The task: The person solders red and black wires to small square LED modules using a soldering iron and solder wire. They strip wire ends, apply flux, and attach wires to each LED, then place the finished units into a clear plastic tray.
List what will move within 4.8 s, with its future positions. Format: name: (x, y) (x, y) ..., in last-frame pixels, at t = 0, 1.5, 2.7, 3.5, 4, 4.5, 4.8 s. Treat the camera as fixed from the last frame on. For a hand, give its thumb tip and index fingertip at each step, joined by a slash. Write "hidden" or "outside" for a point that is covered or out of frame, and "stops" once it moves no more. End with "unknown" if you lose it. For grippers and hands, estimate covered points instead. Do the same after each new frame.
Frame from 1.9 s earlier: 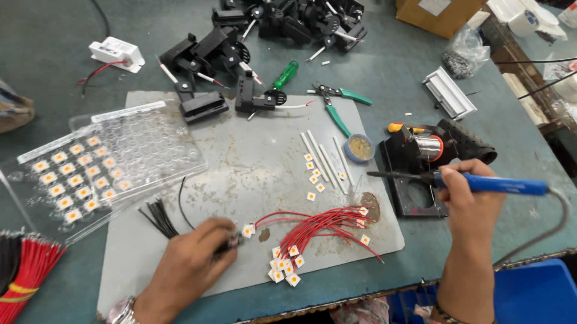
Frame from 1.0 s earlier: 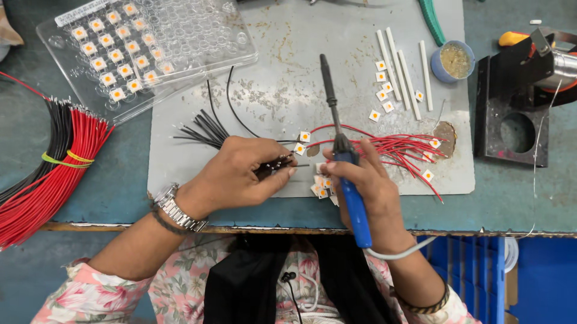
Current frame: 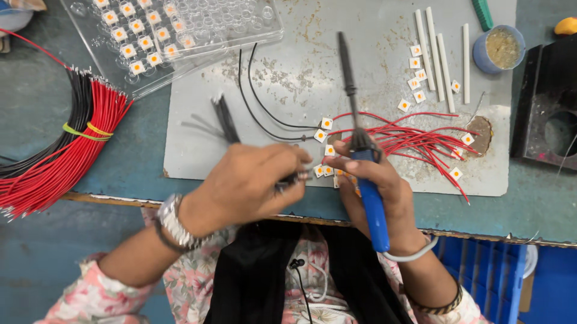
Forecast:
blue soldering iron: (363, 155) (465, 186) (428, 199) (426, 195) (464, 181) outside outside
small bunch of black wires: (234, 140) (222, 170) stops
left hand: (303, 183)/(298, 168) (295, 182)/(286, 181) (300, 182)/(292, 180) (300, 181)/(297, 174) (302, 182)/(299, 173) (298, 180)/(294, 175) (296, 181)/(290, 179)
right hand: (339, 177)/(350, 161) (494, 221)/(482, 192) (389, 186)/(393, 179) (383, 186)/(385, 179) (467, 176)/(463, 170) outside outside

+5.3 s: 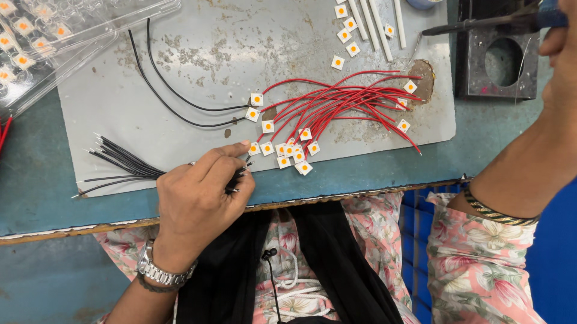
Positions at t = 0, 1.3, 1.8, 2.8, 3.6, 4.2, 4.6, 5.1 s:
blue soldering iron: (532, 20) (519, 43) (382, 161) (384, 157) (339, 114) (296, 121) (288, 113) (291, 122)
small bunch of black wires: (151, 172) (152, 172) (161, 169) (162, 168) (157, 170) (124, 190) (160, 177) (167, 170)
square LED module with red wire: (254, 148) (255, 148) (258, 146) (258, 146) (252, 142) (246, 137) stops
left hand: (243, 167)/(235, 167) (249, 166)/(242, 165) (254, 167)/(251, 148) (256, 167)/(252, 145) (249, 164)/(239, 159) (198, 151)/(192, 142) (247, 172)/(242, 157) (258, 186)/(243, 179)
right hand: (561, 20)/(548, 38) (541, 49)/(535, 55) (359, 155)/(362, 143) (355, 152)/(359, 140) (321, 140)/(324, 116) (275, 152)/(278, 133) (269, 151)/(273, 128) (277, 158)/(276, 135)

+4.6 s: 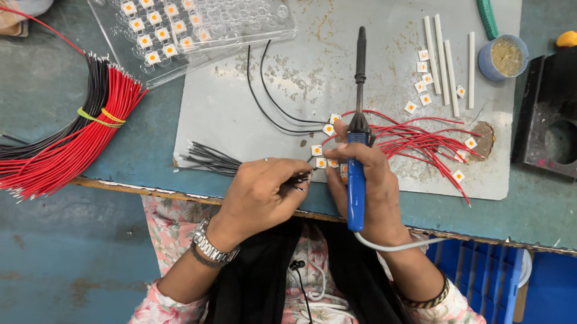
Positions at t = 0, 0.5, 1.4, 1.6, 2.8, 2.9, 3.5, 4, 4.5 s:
blue soldering iron: (358, 140) (356, 147) (459, 226) (439, 219) (436, 207) (436, 209) (441, 203) (431, 207) (449, 204)
left hand: (305, 181)/(305, 167) (307, 197)/(299, 187) (313, 194)/(310, 176) (314, 196)/(311, 176) (313, 193)/(306, 181) (312, 192)/(304, 183) (312, 190)/(306, 180) stops
right hand: (327, 168)/(345, 148) (331, 177)/(344, 155) (462, 223)/(467, 216) (420, 214)/(427, 200) (405, 194)/(411, 184) (400, 195)/(406, 185) (409, 189)/(414, 181) (393, 192)/(400, 184) (420, 188)/(428, 179)

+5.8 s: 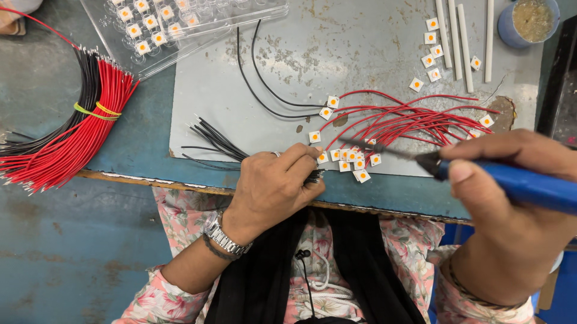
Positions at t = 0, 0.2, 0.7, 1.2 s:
blue soldering iron: (469, 171) (464, 138) (362, 140) (375, 129)
small bunch of black wires: (238, 155) (238, 154) (238, 153) (222, 161)
square LED module with red wire: (322, 157) (322, 157) (323, 157) (315, 123)
left hand: (318, 177)/(311, 162) (318, 177)/(311, 163) (319, 179)/(310, 163) (293, 148)/(291, 137)
right hand: (451, 160)/(458, 150) (438, 155)/(445, 135) (339, 173)/(350, 153) (346, 157)/(360, 136)

